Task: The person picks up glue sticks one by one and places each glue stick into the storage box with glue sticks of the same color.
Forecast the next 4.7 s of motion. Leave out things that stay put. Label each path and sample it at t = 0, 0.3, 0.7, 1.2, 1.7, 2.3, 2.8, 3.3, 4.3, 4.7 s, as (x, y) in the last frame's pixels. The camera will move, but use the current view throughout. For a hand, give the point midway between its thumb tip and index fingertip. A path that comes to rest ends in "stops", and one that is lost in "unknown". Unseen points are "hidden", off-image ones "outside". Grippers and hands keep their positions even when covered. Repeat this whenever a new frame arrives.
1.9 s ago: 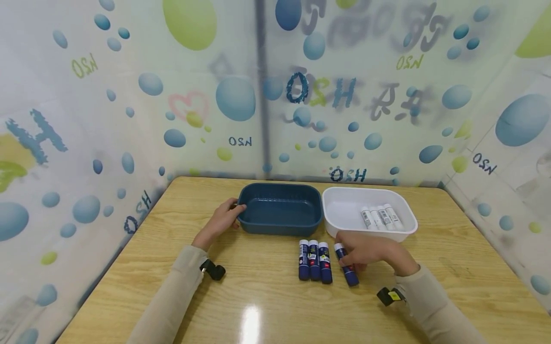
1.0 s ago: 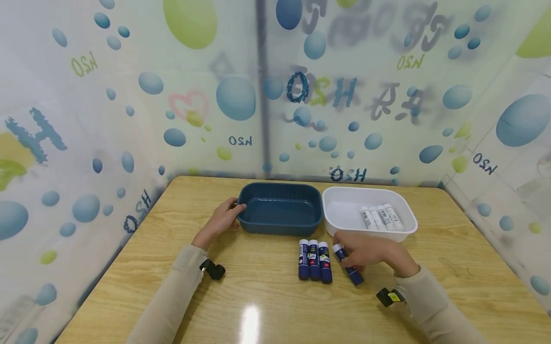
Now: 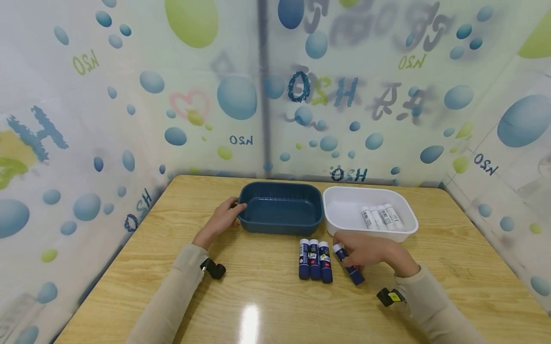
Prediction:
blue glue stick: (349, 265) (349, 264) (348, 263) (348, 263) (347, 262) (347, 261) (348, 255) (347, 245) (331, 216) (320, 199)
right hand: (332, 259) (333, 259) (332, 259) (331, 257) (331, 257) (331, 255) (333, 246) (335, 236) (322, 205) (312, 191)

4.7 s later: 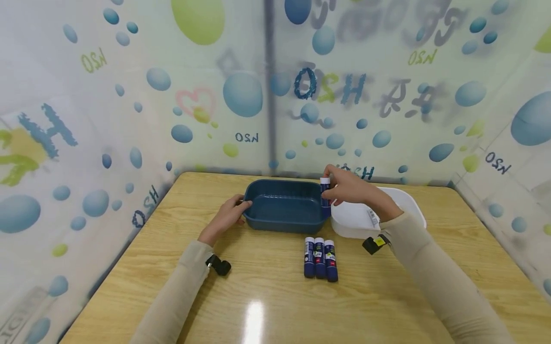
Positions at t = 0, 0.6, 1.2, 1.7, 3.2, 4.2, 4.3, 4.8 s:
blue glue stick: (325, 198) (316, 195) (314, 200) (315, 207) hidden (315, 211) stops
right hand: (318, 189) (308, 191) (305, 196) (305, 199) (306, 207) (318, 236) (325, 242) (343, 244)

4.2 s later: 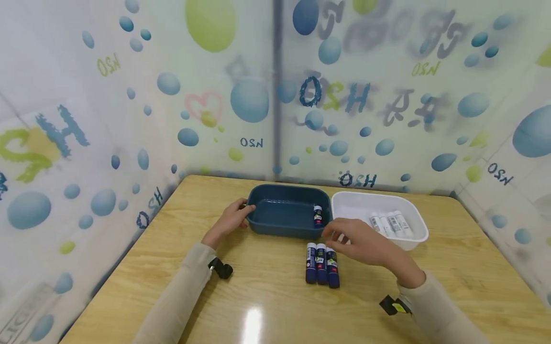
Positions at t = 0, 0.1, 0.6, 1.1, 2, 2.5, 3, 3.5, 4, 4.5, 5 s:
right hand: (321, 241) (328, 247) (346, 250) (344, 256) (339, 255) (332, 257) (331, 260) (328, 257) stops

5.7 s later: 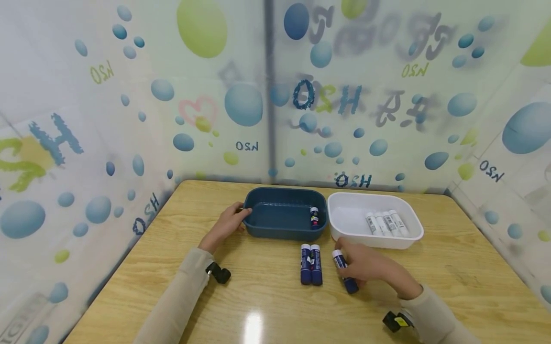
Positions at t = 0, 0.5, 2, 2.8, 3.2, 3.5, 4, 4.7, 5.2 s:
blue glue stick: (345, 271) (346, 266) (336, 231) (321, 204) (315, 195) (311, 191) (304, 195) (304, 206) (306, 208)
right hand: (331, 264) (332, 261) (324, 222) (310, 196) (306, 189) (303, 185) (298, 188) (299, 199) (300, 199)

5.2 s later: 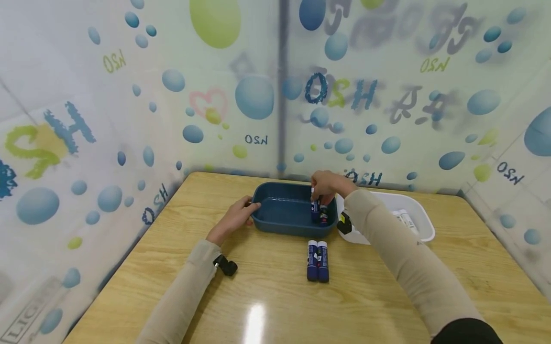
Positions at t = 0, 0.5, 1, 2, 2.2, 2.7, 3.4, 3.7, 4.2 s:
right hand: (309, 196) (312, 198) (314, 206) (303, 206) (306, 204) (313, 226) (320, 245) stops

